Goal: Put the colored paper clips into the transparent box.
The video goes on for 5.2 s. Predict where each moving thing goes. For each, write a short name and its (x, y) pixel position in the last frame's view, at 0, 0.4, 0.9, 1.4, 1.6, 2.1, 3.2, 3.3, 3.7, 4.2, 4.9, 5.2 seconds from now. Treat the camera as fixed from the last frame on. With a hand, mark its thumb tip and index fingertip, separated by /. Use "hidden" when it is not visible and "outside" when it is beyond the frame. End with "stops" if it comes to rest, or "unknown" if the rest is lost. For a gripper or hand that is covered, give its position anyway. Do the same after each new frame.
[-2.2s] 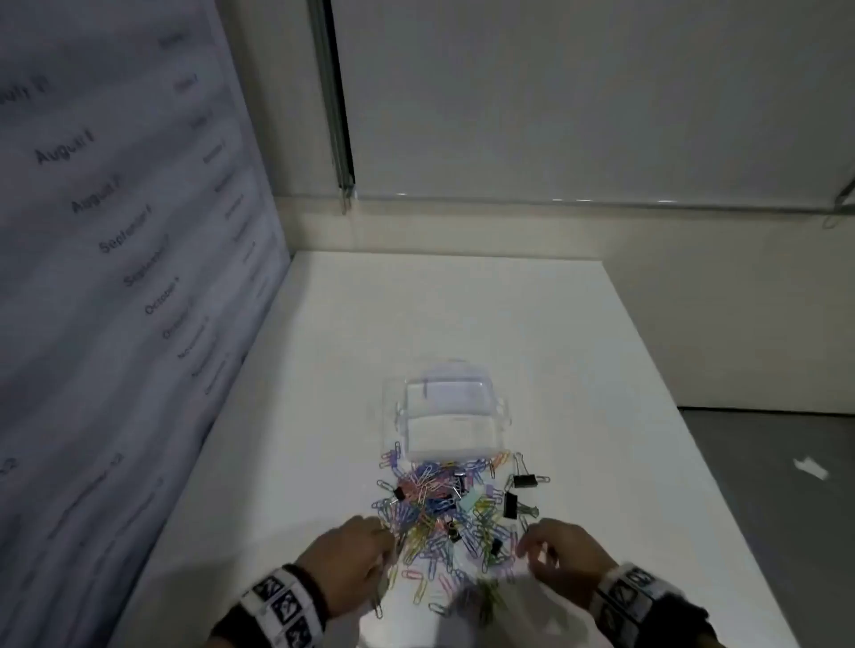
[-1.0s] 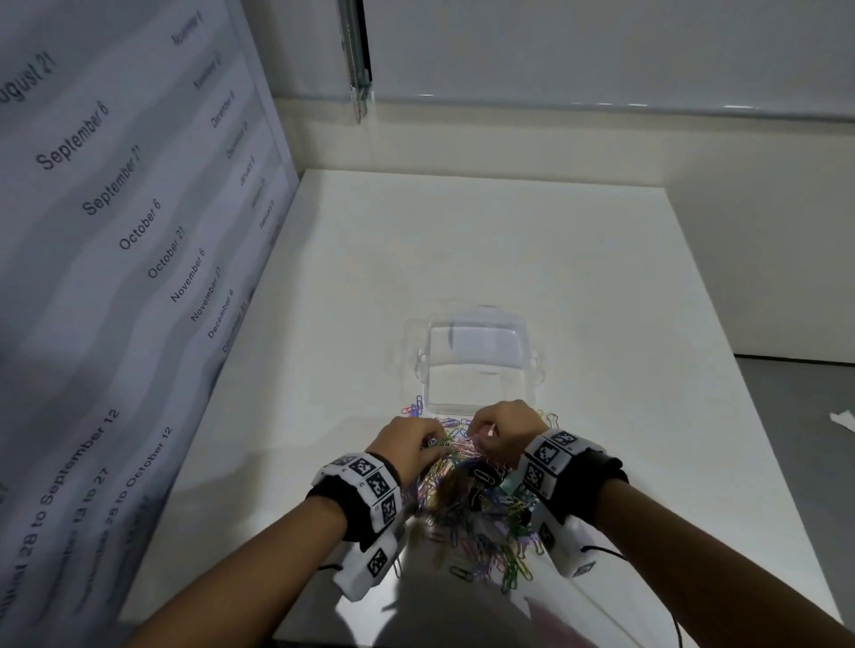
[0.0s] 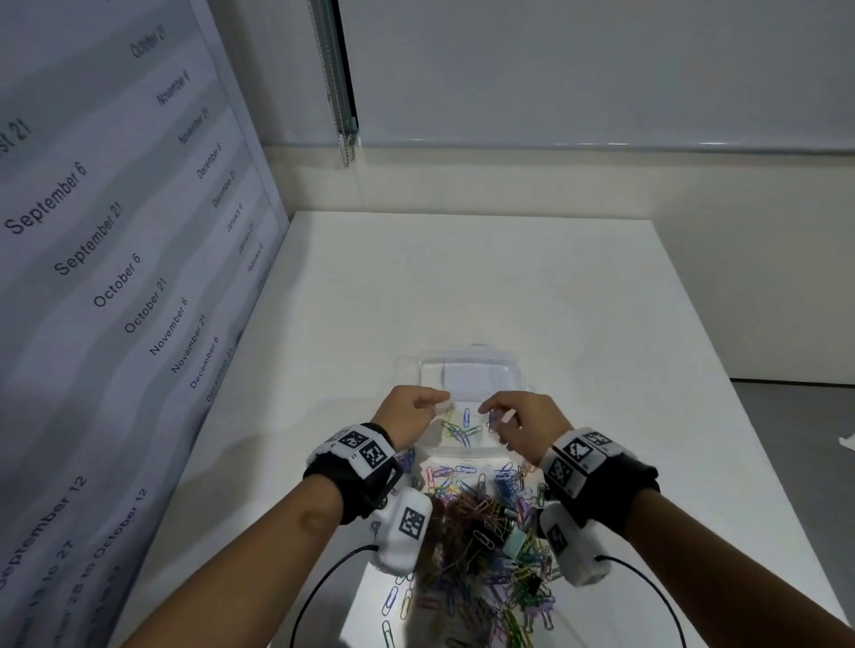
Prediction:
pile of colored paper clips: (478, 541) (478, 541) (465, 541) (463, 533) (463, 533) (463, 533) (485, 561) (483, 565) (479, 556) (479, 556) (479, 556) (468, 558)
left hand: (429, 406)/(444, 393) (400, 444)/(396, 418) (439, 517)/(425, 465) (405, 488)/(427, 492) (403, 484)/(423, 486) (417, 428)/(433, 423) (452, 510)/(456, 468) (462, 517)/(459, 465) (448, 489)/(448, 488) (427, 467)/(441, 460) (431, 424)/(443, 416) (446, 519)/(442, 466)
right hand: (498, 417)/(479, 412) (507, 415)/(479, 406) (465, 522)/(462, 469) (489, 469)/(473, 478) (493, 439)/(473, 447) (513, 404)/(483, 406) (498, 507)/(507, 474) (484, 515)/(499, 472) (511, 493)/(504, 487) (508, 414)/(487, 415) (513, 470)/(499, 470) (463, 528)/(476, 467)

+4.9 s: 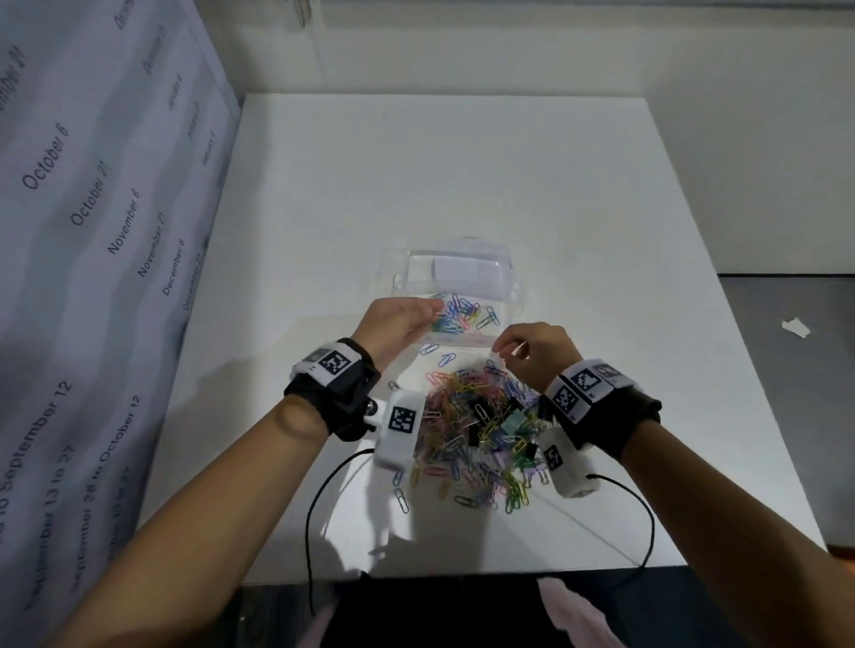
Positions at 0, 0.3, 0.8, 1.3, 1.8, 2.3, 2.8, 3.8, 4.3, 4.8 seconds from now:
left hand: (429, 313)/(440, 306) (447, 400)/(439, 356) (432, 380)/(436, 380) (433, 335)/(439, 335) (421, 302)/(440, 298) (451, 435)/(457, 403) (473, 510)/(475, 414) (416, 394)/(430, 396) (423, 309)/(439, 316) (401, 378)/(408, 371)
right hand: (511, 352)/(496, 352) (463, 408)/(472, 354) (478, 359)/(474, 354) (482, 297)/(467, 292) (503, 340)/(488, 340) (533, 411)/(518, 403) (502, 495)/(505, 432) (472, 470)/(473, 456) (501, 421)/(487, 432) (494, 305)/(470, 307)

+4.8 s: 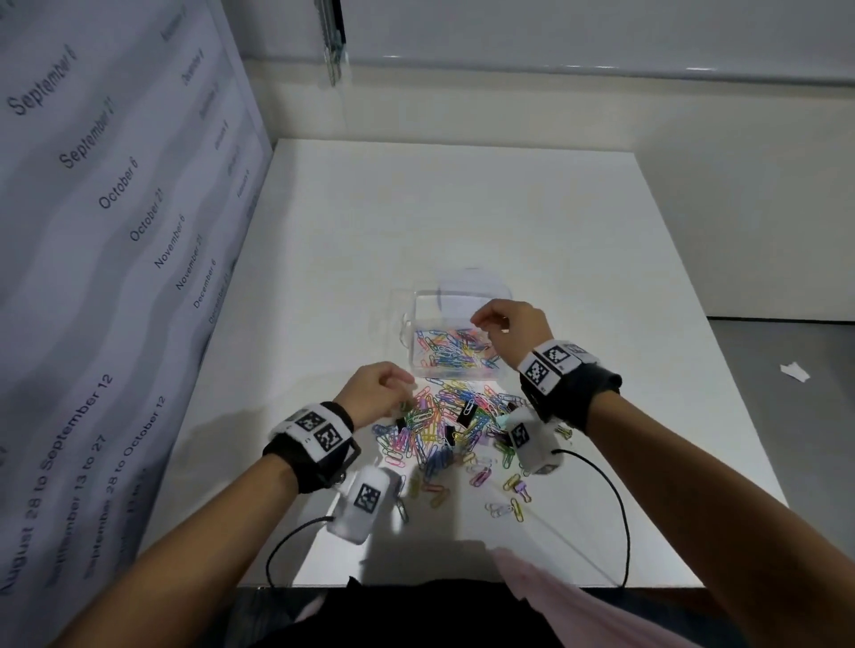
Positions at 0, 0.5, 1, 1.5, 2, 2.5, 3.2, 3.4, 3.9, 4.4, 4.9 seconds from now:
left hand: (407, 390)/(414, 384) (438, 498)/(440, 443) (444, 463)/(440, 433) (419, 427)/(433, 422) (427, 363)/(437, 365) (417, 327)/(433, 334) (394, 513)/(413, 453) (408, 524)/(418, 436) (447, 476)/(440, 429) (420, 433)/(435, 428) (411, 383)/(421, 381)
right hand: (495, 326)/(473, 327) (480, 476)/(475, 463) (463, 483)/(465, 453) (451, 484)/(454, 432) (467, 452)/(459, 450) (476, 391)/(470, 391) (500, 429)/(484, 429) (491, 517)/(470, 440) (457, 484)/(460, 441) (488, 460)/(481, 459) (486, 403)/(479, 402)

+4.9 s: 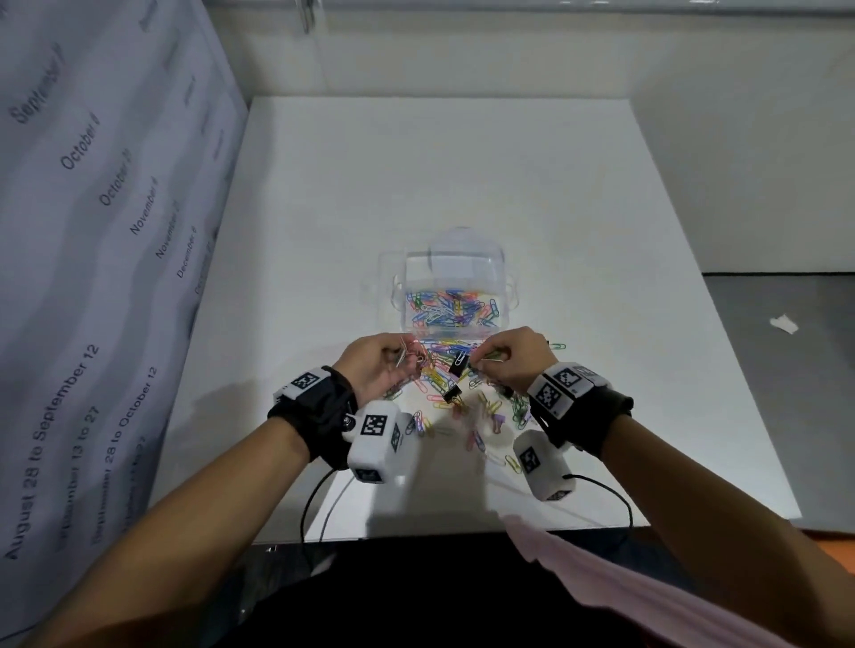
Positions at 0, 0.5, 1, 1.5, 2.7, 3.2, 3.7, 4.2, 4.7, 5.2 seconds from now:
left hand: (403, 344)/(413, 341) (404, 257)/(429, 280) (433, 328)/(441, 325) (407, 451)/(423, 393) (423, 405)/(419, 402) (430, 336)/(424, 337) (429, 274)/(433, 278) (457, 383)/(460, 327) (440, 380)/(440, 347) (442, 369)/(448, 347)
right hand: (479, 361)/(472, 360) (485, 288)/(468, 287) (480, 368)/(470, 360) (464, 459)/(457, 392) (459, 394)/(456, 391) (464, 319)/(459, 316) (465, 290)/(462, 295) (470, 382)/(474, 341) (478, 358)/(476, 354) (487, 336)/(478, 338)

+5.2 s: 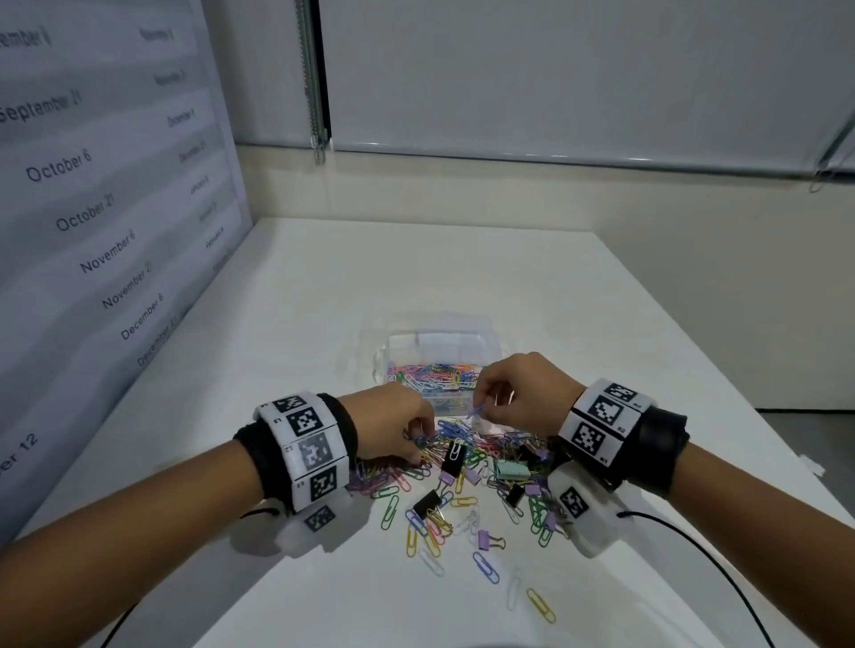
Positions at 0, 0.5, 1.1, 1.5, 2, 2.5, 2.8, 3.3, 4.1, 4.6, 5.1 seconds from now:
black binder clip: (454, 458) (454, 458) (454, 458) (454, 458) (471, 416) (457, 437) (457, 437) (456, 430) (543, 417) hidden hidden
left hand: (430, 454)/(437, 430) (450, 416)/(458, 393) (451, 364)/(452, 361) (426, 459)/(435, 426) (435, 430)/(441, 426) (419, 420)/(433, 421) (430, 372)/(439, 373) (393, 447)/(396, 420) (403, 432)/(381, 428) (374, 457)/(370, 407) (418, 463)/(418, 434)
right hand: (486, 408)/(476, 411) (488, 364)/(482, 363) (498, 375)/(488, 378) (474, 468)/(470, 425) (479, 430)/(481, 423) (490, 399)/(478, 400) (480, 359)/(474, 359) (447, 444)/(443, 419) (535, 420)/(539, 413) (434, 469)/(421, 415) (435, 464)/(430, 449)

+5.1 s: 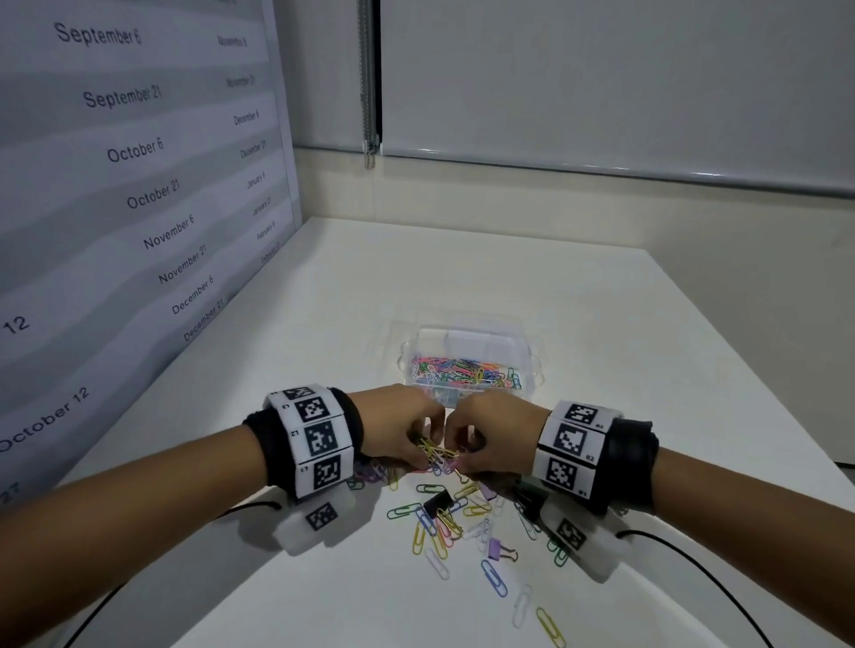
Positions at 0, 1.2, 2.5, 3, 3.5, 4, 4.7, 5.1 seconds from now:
pile of colored paper clips: (457, 488) (493, 500) stops
small bunch of pale paper clips: hidden hidden hidden (421, 422) (454, 352) hidden hidden hidden
left hand: (434, 461)/(437, 433) (443, 334)/(457, 341) (408, 466)/(412, 441) (418, 419)/(417, 414) (452, 354)/(463, 354) (447, 438)/(454, 413) (438, 459)/(435, 439) (447, 411)/(434, 414)
right hand: (451, 464)/(447, 449) (510, 344)/(486, 350) (552, 417)/(555, 417) (479, 468)/(467, 424) (484, 477)/(460, 445) (500, 479)/(471, 453) (519, 362)/(512, 359) (513, 343)/(503, 339)

